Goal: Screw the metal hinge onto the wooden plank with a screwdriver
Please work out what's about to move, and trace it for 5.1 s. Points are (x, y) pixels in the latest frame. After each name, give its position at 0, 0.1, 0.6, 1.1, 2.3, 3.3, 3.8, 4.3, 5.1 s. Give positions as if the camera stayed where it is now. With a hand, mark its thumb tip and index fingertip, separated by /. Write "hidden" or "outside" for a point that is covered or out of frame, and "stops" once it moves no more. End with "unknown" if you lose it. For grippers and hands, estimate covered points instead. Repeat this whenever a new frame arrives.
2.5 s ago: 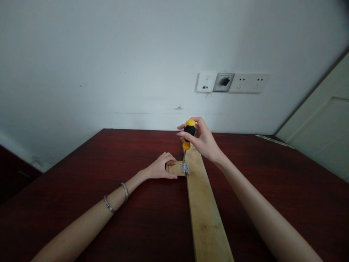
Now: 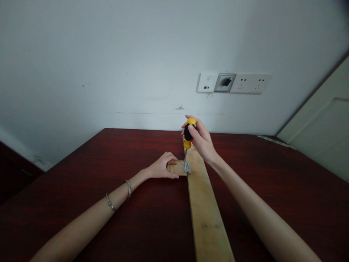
right hand: (189, 126)/(186, 118) (193, 124)/(186, 118) (187, 128)/(186, 121) (183, 129)/(189, 125) (188, 129)/(189, 125) (187, 128)/(186, 122) (188, 130)/(190, 123) (183, 132)/(183, 123) (188, 128)/(188, 119)

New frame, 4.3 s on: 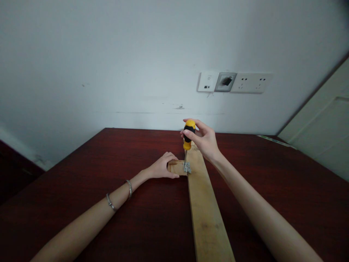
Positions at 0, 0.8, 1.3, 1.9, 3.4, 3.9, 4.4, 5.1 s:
right hand: (183, 131)/(184, 123) (189, 127)/(188, 119) (188, 129)/(187, 120) (189, 128)/(188, 119) (189, 127)/(190, 119) (189, 127)/(189, 120) (187, 129)/(193, 120) (194, 124)/(191, 118)

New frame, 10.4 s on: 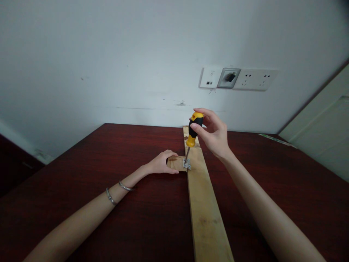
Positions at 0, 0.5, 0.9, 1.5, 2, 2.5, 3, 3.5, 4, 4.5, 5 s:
right hand: (191, 126)/(193, 112) (191, 127)/(192, 113) (189, 127)/(191, 113) (187, 129)/(189, 115) (193, 127)/(187, 116) (191, 128)/(187, 119) (185, 133)/(185, 119) (185, 134)/(186, 119) (185, 136)/(185, 118) (185, 134)/(188, 117) (185, 133)/(186, 118)

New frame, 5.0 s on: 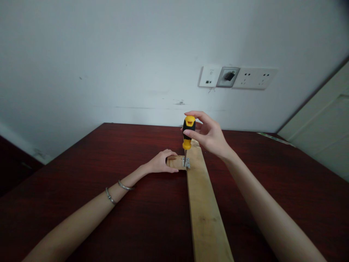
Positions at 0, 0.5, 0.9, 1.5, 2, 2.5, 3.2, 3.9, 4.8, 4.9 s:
left hand: (178, 172)/(178, 157) (178, 172)/(178, 157) (177, 172)/(178, 157) (177, 172)/(178, 157) (177, 172)/(178, 157) (177, 172)/(178, 157) (177, 172)/(178, 157) (178, 171)/(180, 155) (178, 171)/(183, 162) (178, 171)/(184, 162)
right hand: (185, 132)/(185, 117) (186, 133)/(180, 117) (184, 138)/(179, 120) (177, 142)/(181, 124) (180, 138)/(187, 122) (180, 138)/(189, 125) (182, 137)/(190, 123) (182, 138)/(185, 117) (181, 137)/(184, 123) (181, 137)/(183, 122)

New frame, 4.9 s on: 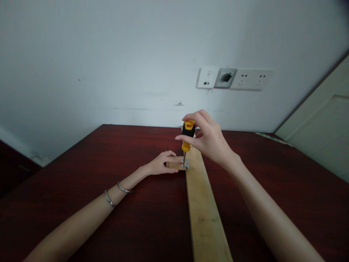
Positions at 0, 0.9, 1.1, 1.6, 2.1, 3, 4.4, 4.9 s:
yellow and black screwdriver: (187, 141) (184, 142) (185, 141) (188, 141) (186, 140) (188, 140) (190, 137) (192, 136)
right hand: (179, 138)/(181, 123) (186, 138)/(179, 122) (186, 137)/(183, 121) (187, 136)/(186, 122) (185, 138)/(181, 121) (183, 139)/(184, 121) (187, 131)/(188, 114) (189, 131)/(190, 113)

